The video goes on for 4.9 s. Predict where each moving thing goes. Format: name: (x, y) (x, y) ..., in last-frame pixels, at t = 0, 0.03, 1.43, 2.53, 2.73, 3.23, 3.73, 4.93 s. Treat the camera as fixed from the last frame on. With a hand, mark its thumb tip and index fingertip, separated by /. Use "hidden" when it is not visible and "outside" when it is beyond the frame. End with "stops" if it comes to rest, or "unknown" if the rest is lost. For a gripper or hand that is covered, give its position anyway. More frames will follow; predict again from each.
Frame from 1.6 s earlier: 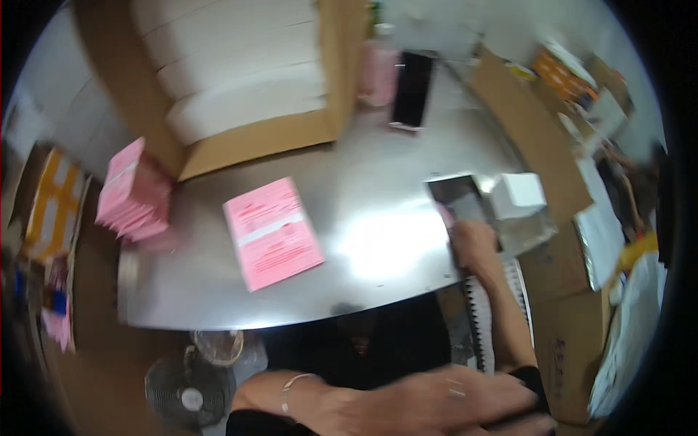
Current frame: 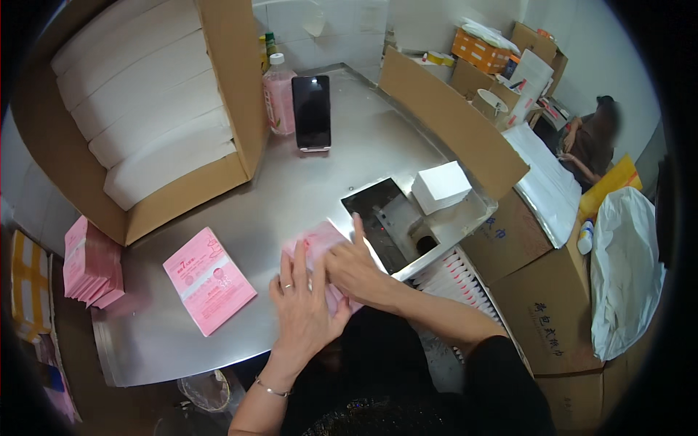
pink plastic tissue wrapper: (325, 262) (318, 255) (375, 226) hidden hidden hidden hidden hidden
pink plastic tissue wrapper: hidden hidden hidden (318, 247) (316, 271) (326, 267) (332, 272) (414, 251)
left hand: (336, 304)/(311, 268) (337, 298)/(312, 262) (312, 321)/(313, 312) (338, 294)/(317, 251) (306, 288)/(294, 261) (325, 292)/(306, 266) (334, 308)/(325, 261) (343, 298)/(343, 289)
right hand: (328, 286)/(320, 275) (325, 284)/(318, 273) (383, 235)/(383, 235) (309, 281)/(305, 272) (367, 229)/(372, 215) (431, 194)/(432, 192) (331, 290)/(320, 275) (436, 198)/(433, 181)

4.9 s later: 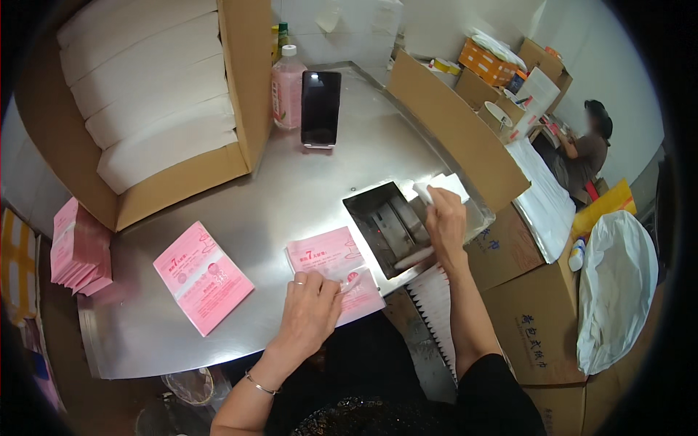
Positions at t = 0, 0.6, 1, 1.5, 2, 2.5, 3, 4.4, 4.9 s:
pink plastic tissue wrapper: (335, 275) (334, 277) (341, 277) (319, 272) (330, 264) (340, 275) (340, 275) hidden hidden
pink plastic tissue wrapper: hidden hidden hidden hidden hidden hidden hidden (198, 271) (322, 270)
left hand: (340, 299)/(341, 290) (336, 301)/(336, 291) (341, 304)/(339, 288) (333, 299)/(318, 262) (335, 291)/(317, 270) (334, 300)/(331, 273) (336, 298)/(321, 270) (203, 301)/(203, 286) (320, 297)/(329, 278)
right hand: (439, 205)/(437, 187) (435, 195)/(438, 188) (418, 220)/(416, 202) (360, 258)/(354, 243) (434, 201)/(437, 193) (432, 196)/(433, 196) (435, 196)/(435, 195) (428, 201)/(433, 200) (431, 201)/(433, 194)

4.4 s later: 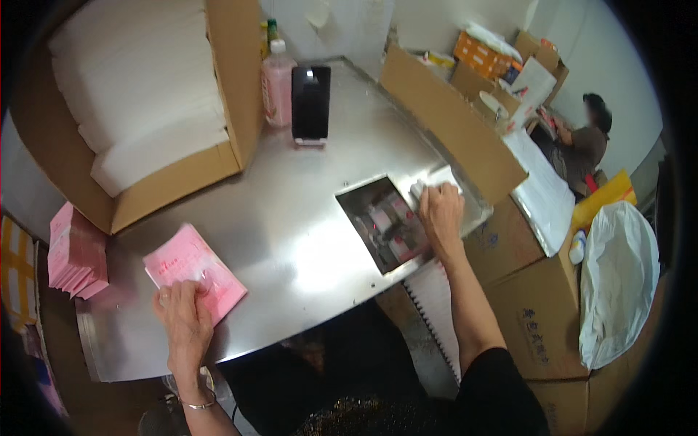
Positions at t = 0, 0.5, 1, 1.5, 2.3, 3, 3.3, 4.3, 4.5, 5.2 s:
pink plastic tissue wrapper: (191, 272) (316, 268) (321, 269) (332, 274) (314, 264) (328, 276) (323, 234) (410, 247) hidden hidden
pink plastic tissue wrapper: hidden hidden hidden hidden hidden hidden hidden (294, 270) (295, 267) (316, 250)
folded white tissues: hidden hidden hidden hidden (425, 191) (325, 278) hidden hidden hidden hidden
left hand: (196, 303)/(195, 287) (313, 295)/(321, 276) (317, 295)/(323, 269) (326, 302)/(328, 276) (326, 293)/(311, 265) (321, 308)/(315, 270) (323, 302)/(317, 256) (289, 297)/(289, 292) (294, 291)/(294, 285) (329, 286)/(309, 244)
right hand: (422, 194)/(428, 193) (425, 194)/(427, 186) (425, 195)/(428, 189) (426, 202)/(427, 183) (424, 195)/(432, 192) (364, 284)/(354, 264) (323, 249)/(323, 235) (435, 193)/(438, 201) (434, 195)/(437, 201) (310, 276)/(305, 263)

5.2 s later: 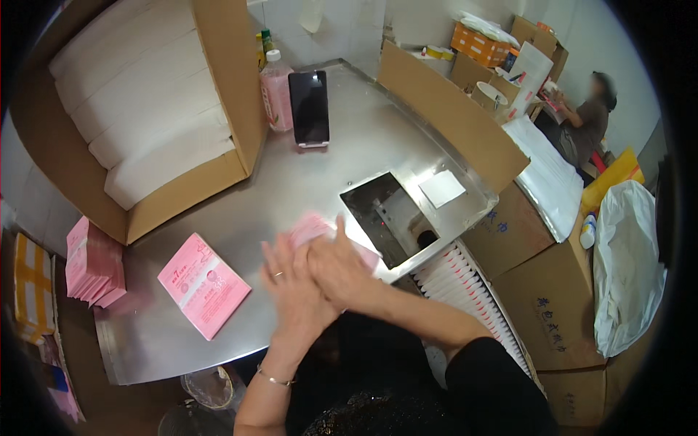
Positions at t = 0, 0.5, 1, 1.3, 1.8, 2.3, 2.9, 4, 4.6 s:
pink plastic tissue wrapper: (322, 249) (315, 273) stops
stack of white tissues: hidden hidden outside outside outside outside (298, 106) (424, 122) (424, 122)
stack of white tissues: hidden hidden (124, 8) (122, 10) (121, 14) (113, 14) (248, 147) (370, 135) (387, 130)
stack of white tissues: hidden hidden (87, 36) (87, 37) (93, 35) (85, 37) (194, 187) (281, 190) (285, 182)
stack of white tissues: hidden hidden (57, 64) (58, 63) (70, 54) (60, 58) (131, 214) (226, 208) (238, 205)
left hand: (336, 283)/(314, 243) (340, 298)/(319, 273) (143, 185)/(122, 157) (90, 76)/(58, 73) (93, 55)/(63, 56) (80, 58)/(58, 53) (196, 252)/(152, 233) (239, 218)/(214, 206) (274, 202)/(221, 192)
right hand: (318, 275)/(312, 262) (430, 193)/(435, 187) (169, 74)/(181, 32) (161, 2)/outside outside (150, 1)/outside (318, 174)/(339, 140) (375, 170)/(379, 147) (296, 213)/(299, 184)

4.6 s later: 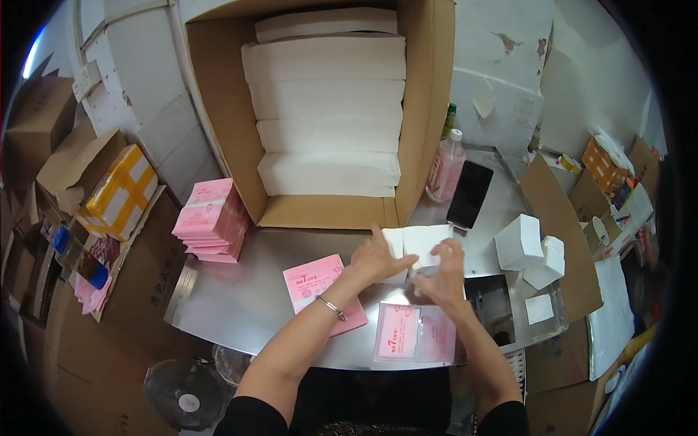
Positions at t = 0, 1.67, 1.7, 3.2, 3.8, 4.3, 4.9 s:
small pile of white tissues: (539, 308) (521, 308) (523, 307) (560, 319) (591, 314) (541, 316) (540, 320)
stack of white tissues: (548, 262) (548, 262) (548, 262) (549, 302) (545, 283) stops
stack of white tissues: (519, 242) (519, 242) (519, 242) (537, 275) (537, 254) stops
stack of white tissues: (428, 246) (481, 243) (481, 243) (515, 254) (524, 229) stops
stack of white tissues: (392, 251) (449, 237) (448, 238) (497, 235) (509, 213) stops
left hand: (413, 259)/(369, 227) (440, 239)/(436, 234) (439, 240)/(435, 233) (483, 239)/(486, 224) (455, 310)/(464, 302) (399, 339)/(405, 319) (410, 347)/(401, 325)
right hand: (423, 275)/(438, 254) (504, 318)/(515, 316) (504, 316)/(514, 315) (546, 329)/(538, 334) (576, 328)/(584, 319) (519, 324)/(534, 313) (540, 277)/(541, 278)

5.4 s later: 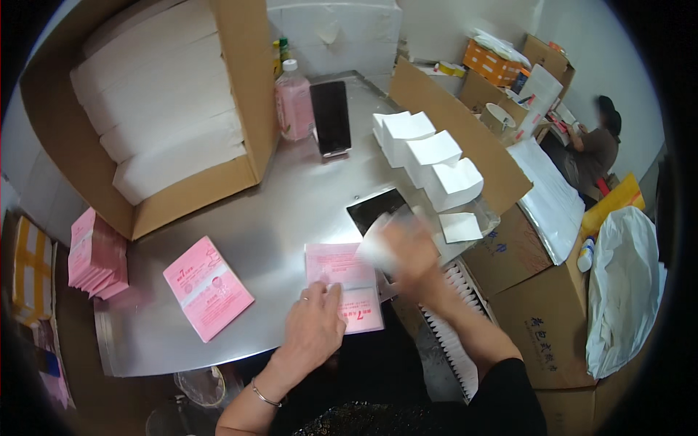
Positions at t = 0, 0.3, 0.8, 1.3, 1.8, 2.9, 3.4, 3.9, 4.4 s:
pink plastic tissue wrapper: (342, 288) (327, 260) (370, 238) hidden hidden hidden hidden hidden hidden
pink plastic tissue wrapper: hidden hidden hidden (208, 278) (314, 282) (329, 278) (326, 278) (335, 277) (337, 282)
folded white tissues: hidden hidden hidden hidden hidden hidden (454, 180) (336, 275) (333, 271)
left hand: (338, 317)/(333, 286) (333, 310)/(330, 266) (317, 331)/(321, 310) (206, 310)/(203, 296) (303, 311)/(303, 304) (329, 301)/(324, 270) (352, 304)/(323, 272) (334, 314)/(329, 265) (330, 313)/(317, 274)
right hand: (398, 262)/(388, 240) (326, 274)/(324, 258) (377, 236)/(383, 240) (446, 182)/(452, 179) (452, 180)/(454, 181) (409, 222)/(413, 210) (455, 187)/(455, 183) (339, 296)/(326, 276) (347, 299)/(333, 273)

